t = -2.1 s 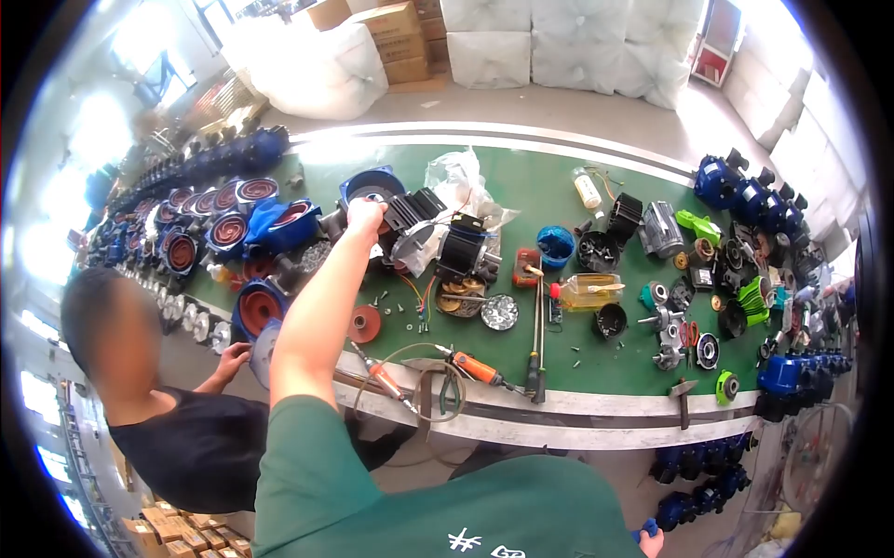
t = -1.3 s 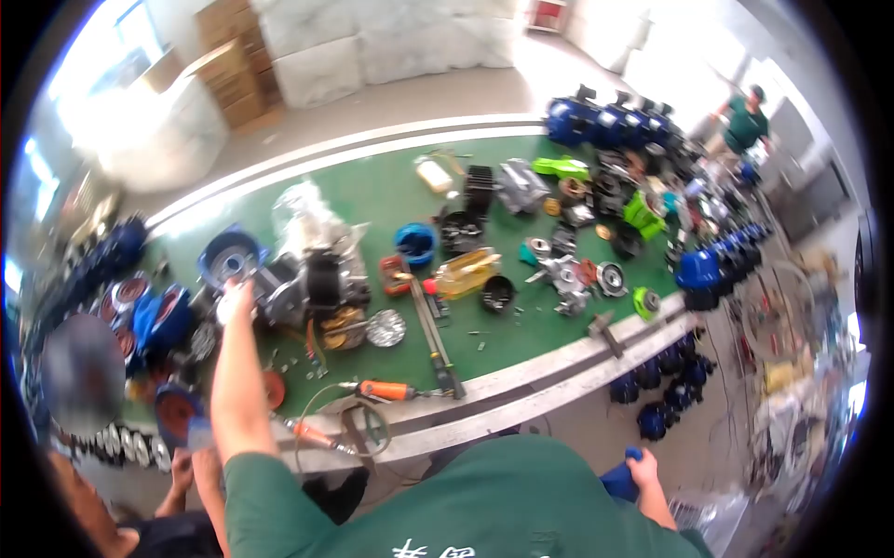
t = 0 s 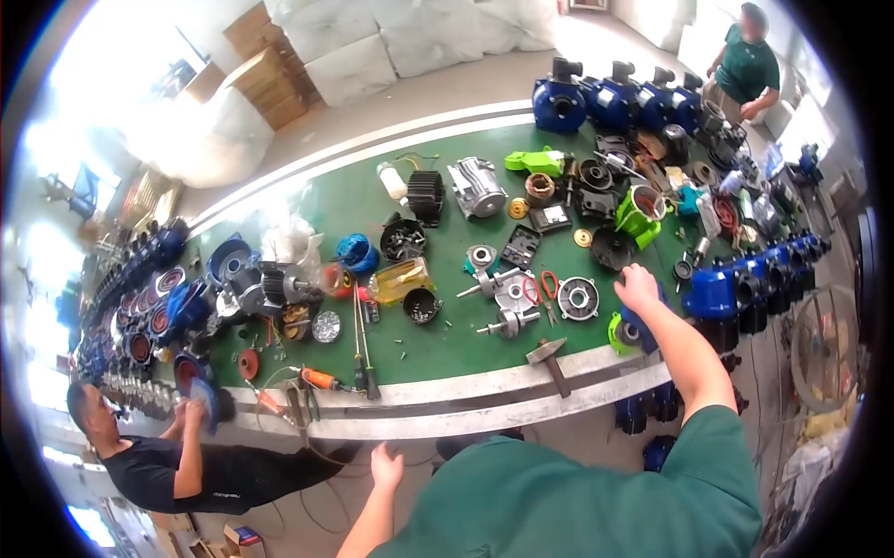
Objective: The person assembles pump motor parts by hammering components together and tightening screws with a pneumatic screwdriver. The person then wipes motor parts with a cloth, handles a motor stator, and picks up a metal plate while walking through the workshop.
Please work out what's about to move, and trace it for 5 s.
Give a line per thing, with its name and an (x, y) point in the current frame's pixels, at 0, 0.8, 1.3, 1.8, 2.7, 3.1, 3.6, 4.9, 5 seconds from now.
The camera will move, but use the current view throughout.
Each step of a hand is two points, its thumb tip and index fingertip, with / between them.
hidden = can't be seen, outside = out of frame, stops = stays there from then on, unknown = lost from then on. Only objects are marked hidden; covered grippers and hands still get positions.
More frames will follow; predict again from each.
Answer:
black finned motor stator: (426, 197) (426, 197) (426, 196) (438, 243) (476, 428) (443, 408) (438, 390) (434, 408) (435, 412)
yellow tie wire: hidden (397, 160) (397, 160) (404, 209) (432, 370) (486, 367) (497, 352) hidden hidden
left hand: (399, 456)/(383, 444) (409, 436)/(365, 429) (407, 435)/(363, 430) (406, 436)/(363, 429) (441, 424)/(449, 415) (446, 433)/(418, 400) (417, 400)/(408, 377) (457, 390)/(456, 386) (454, 390)/(454, 387)
right hand: (617, 286)/(624, 278) (437, 190)/(441, 194) (424, 179)/(426, 176) (460, 209)/(447, 214) (496, 423)/(495, 421) (449, 408)/(442, 404) (501, 393)/(499, 392) (463, 395)/(459, 379) (471, 386)/(465, 376)

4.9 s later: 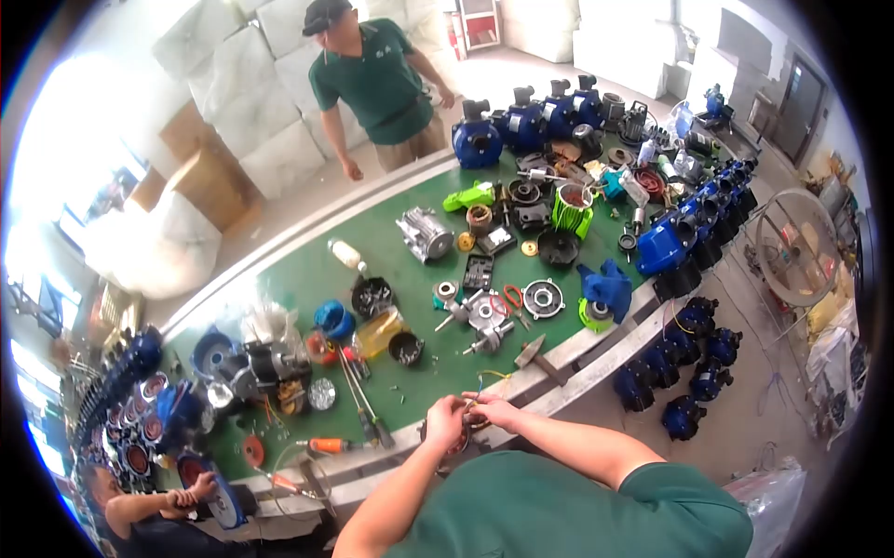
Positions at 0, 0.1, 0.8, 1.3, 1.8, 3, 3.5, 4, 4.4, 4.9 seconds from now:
left hand: (463, 406)/(461, 404) (460, 407)/(458, 406) (468, 410)/(467, 408) (477, 413)/(476, 412) (475, 410)/(470, 415) (474, 401)/(473, 408) (457, 410)/(459, 408) (483, 397)/(484, 391) (494, 397)/(492, 390) (445, 385)/(434, 378)
right hand: (470, 411)/(461, 399) (474, 400)/(466, 394) (474, 403)/(474, 413) (482, 412)/(483, 416) (475, 417)/(477, 421) (479, 407)/(475, 410) (487, 399)/(484, 403) (503, 389)/(490, 386) (503, 381)/(487, 381) (502, 381)/(494, 375)

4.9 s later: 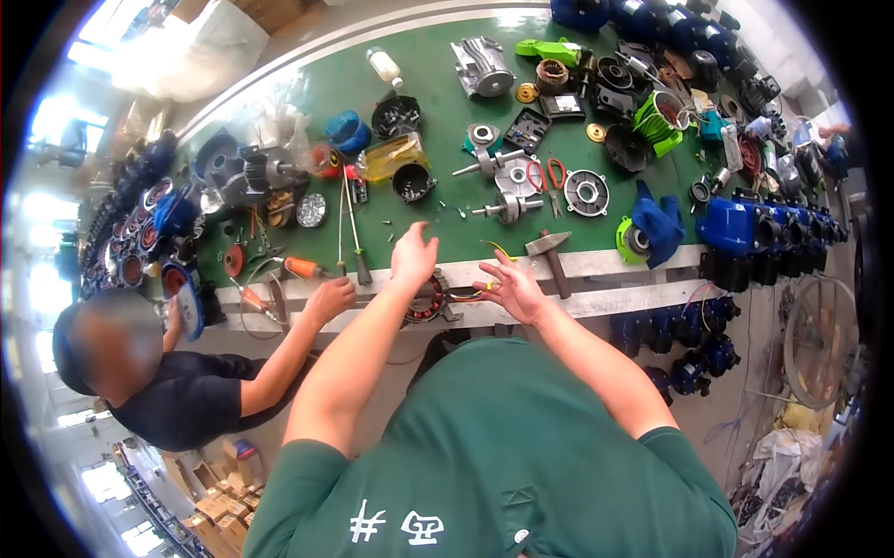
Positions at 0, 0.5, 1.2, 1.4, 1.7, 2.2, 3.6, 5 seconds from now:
yellow tie wire: (497, 248) (497, 253) (497, 253) (497, 253) (495, 250) (493, 251) (469, 244) hidden
left hand: (438, 243)/(429, 230) (465, 293)/(466, 287) (458, 290)/(450, 293) (458, 289)/(449, 294) (435, 280)/(440, 283) (483, 290)/(481, 288) (447, 259)/(444, 257) (456, 288)/(456, 286)
right hand: (501, 266)/(496, 252) (481, 292)/(467, 289) (460, 302)/(461, 307) (460, 303)/(461, 307) (508, 271)/(503, 263) (507, 280)/(502, 272) (484, 259)/(488, 255) (467, 297)/(467, 298)

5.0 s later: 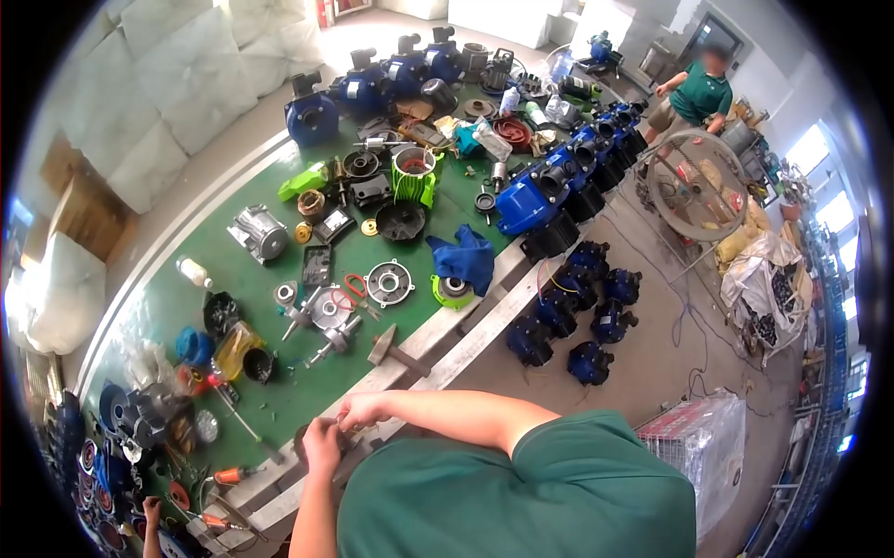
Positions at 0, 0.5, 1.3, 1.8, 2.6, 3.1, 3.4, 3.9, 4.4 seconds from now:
yellow tie wire: hidden hidden hidden (304, 460) (296, 472) (281, 504) (282, 515) (274, 515) (249, 473)
left hand: (334, 428)/(333, 426) (329, 422)/(330, 420) (325, 422)/(322, 419) (300, 446)/(305, 437) (290, 453)/(298, 447) (284, 501)/(289, 486) (292, 516)/(293, 501) (280, 513)/(284, 507) (245, 471)/(263, 452)
right hand: (344, 430)/(344, 430) (342, 433)/(344, 434) (344, 434)/(344, 433) (358, 383)/(360, 383) (375, 386)/(370, 379) (291, 363)/(291, 359) (286, 366)/(289, 362) (327, 263)/(328, 254) (279, 393)/(283, 404)

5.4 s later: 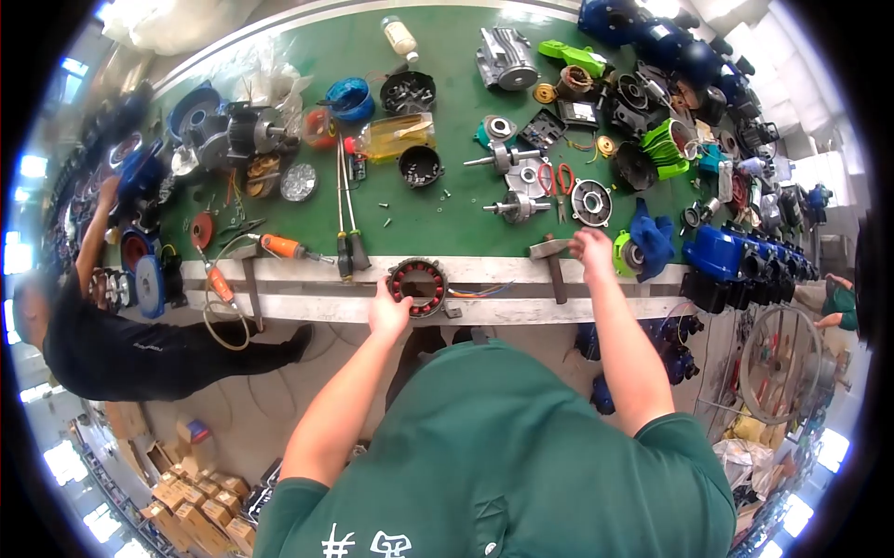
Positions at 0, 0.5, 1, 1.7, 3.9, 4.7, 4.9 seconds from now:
round silver metal plate: (591, 204) (591, 204) (591, 199) (597, 229) (326, 331) hidden hidden
left hand: (409, 299)/(386, 277) (401, 311)/(383, 295) (396, 322)/(388, 311) (405, 322)/(397, 312) (431, 487)/(430, 488) (394, 521)/(398, 519) (354, 523)/(357, 521)
right hand: (579, 233)/(579, 228) (598, 240)/(599, 232) (592, 219)/(593, 213) (613, 248)/(614, 238) (326, 350)/(308, 337) (252, 456)/(247, 450) (227, 427)/(222, 419)

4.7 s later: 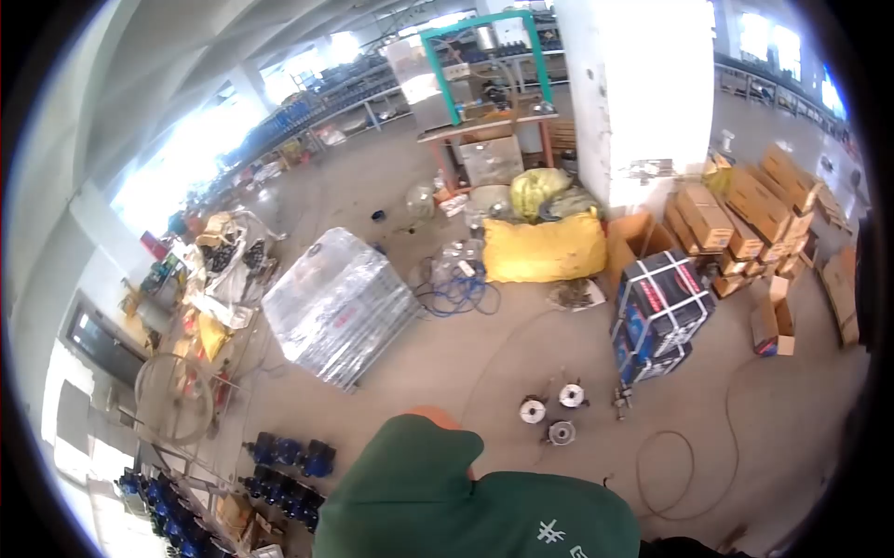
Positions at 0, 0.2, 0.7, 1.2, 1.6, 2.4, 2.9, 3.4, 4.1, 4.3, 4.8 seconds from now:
left hand: (466, 455)/(464, 454) (525, 436)/(523, 434) (678, 401)/(674, 402) (788, 346)/(785, 347) (816, 349)/(813, 350) (850, 324)/(847, 323) unknown
right hand: (622, 546)/(636, 539) outside/(664, 554) outside (765, 501)/(761, 511) (793, 491)/(787, 501) unknown

